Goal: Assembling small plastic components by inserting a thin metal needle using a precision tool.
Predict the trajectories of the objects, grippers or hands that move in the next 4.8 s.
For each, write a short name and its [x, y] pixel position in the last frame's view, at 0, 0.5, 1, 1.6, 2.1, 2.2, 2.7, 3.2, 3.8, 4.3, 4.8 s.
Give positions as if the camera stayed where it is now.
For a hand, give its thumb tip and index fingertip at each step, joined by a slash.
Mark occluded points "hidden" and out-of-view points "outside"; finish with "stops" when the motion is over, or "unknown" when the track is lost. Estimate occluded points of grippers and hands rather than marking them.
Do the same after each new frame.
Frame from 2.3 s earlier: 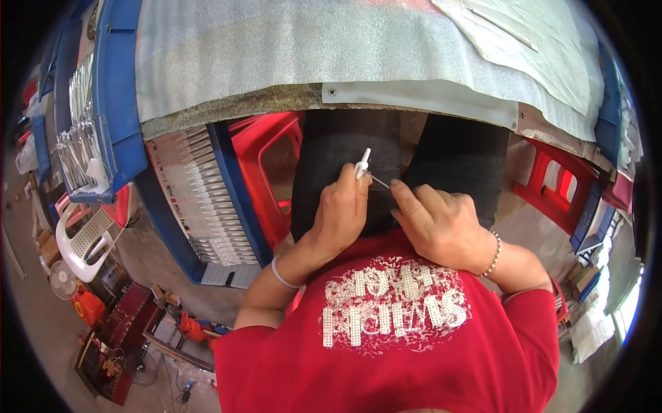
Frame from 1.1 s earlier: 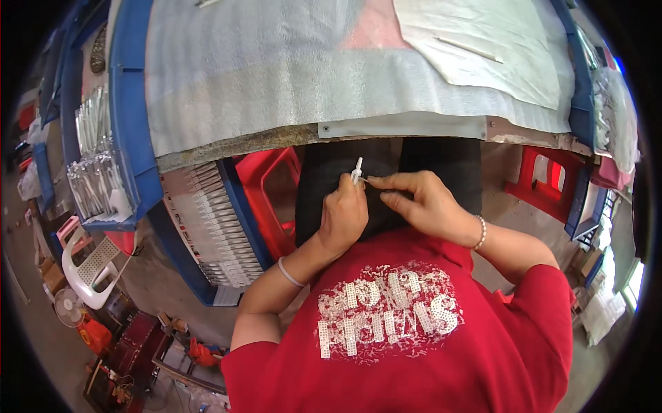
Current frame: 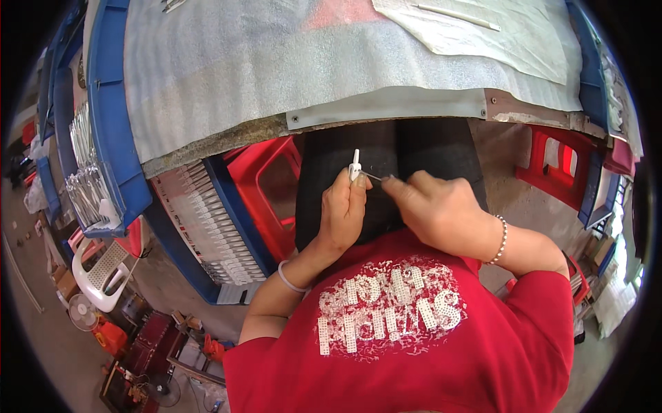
small precision screwdriver: [381, 180] [395, 184] [394, 179] [391, 179] [390, 180] [391, 180] [394, 178] [372, 170] [386, 179] [387, 179] [394, 169]
left hand: [360, 180]/[365, 187] [363, 179]/[359, 184] [360, 173]/[359, 175] [362, 178]/[366, 185] [365, 178]/[367, 187] [365, 178]/[367, 188] [363, 174]/[361, 177] [365, 172]/[359, 176] [359, 173]/[366, 182] [362, 173]/[368, 182] [364, 173]/[362, 176]
right hand: [407, 201]/[388, 180] [409, 204]/[383, 180] [399, 199]/[380, 172] [415, 202]/[400, 183] [410, 191]/[397, 173] [407, 185]/[401, 176] [399, 191]/[390, 176] [399, 197]/[382, 173] [412, 210]/[392, 186] [412, 203]/[395, 184] [396, 177]/[395, 168]

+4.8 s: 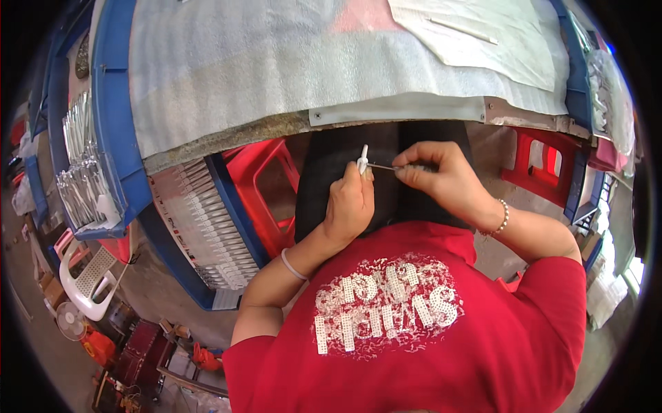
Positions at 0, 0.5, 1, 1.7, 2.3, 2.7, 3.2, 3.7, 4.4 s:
metal drawing compass with white plastic head: [362, 165] [361, 162] [357, 162] [368, 189] [374, 183] [370, 180] [368, 193] [365, 198] [348, 191]
small precision screwdriver: [397, 168] [398, 172] [371, 164] [406, 168] stops
left hand: [367, 172]/[364, 175] [367, 171]/[363, 174] [364, 169]/[361, 171] [375, 197]/[382, 187] [369, 192]/[369, 183] [366, 194]/[368, 187] [364, 203]/[364, 194] [362, 208]/[363, 200] [339, 198]/[361, 192]
right hand: [401, 175]/[399, 167] [394, 188]/[380, 168] [398, 188]/[379, 168] [371, 213]/[377, 222] [363, 212]/[372, 222] [360, 213]/[367, 223] [360, 222]/[366, 232] [358, 225]/[368, 237] [379, 196]/[381, 205]

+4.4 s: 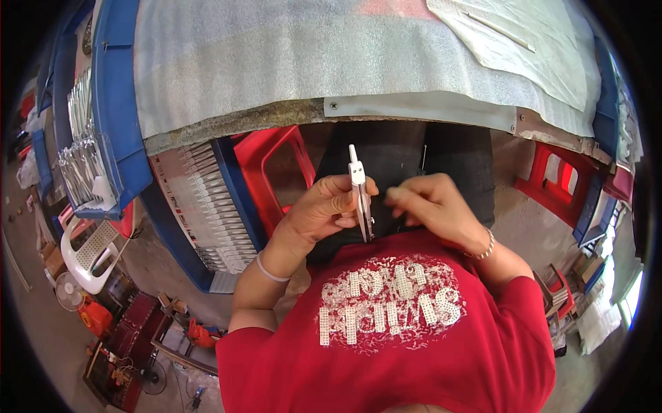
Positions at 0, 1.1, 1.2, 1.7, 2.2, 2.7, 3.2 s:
metal drawing compass with white plastic head: [360, 189] [367, 183] [367, 182] [374, 179] [371, 173] [371, 166] [370, 166]
small precision screwdriver: [423, 169] [397, 194] [396, 194] [393, 190] [401, 186] [396, 180] [374, 172]
left hand: [350, 196]/[374, 190] [374, 191]/[386, 192] [374, 191]/[387, 191] [378, 187]/[381, 187] [377, 179]/[370, 182] stops
right hand: [392, 196]/[393, 206] [421, 227]/[406, 196] [422, 222]/[404, 196] [417, 214]/[403, 196] [403, 197]/[395, 179] [400, 194]/[387, 173] [409, 198]/[384, 173]

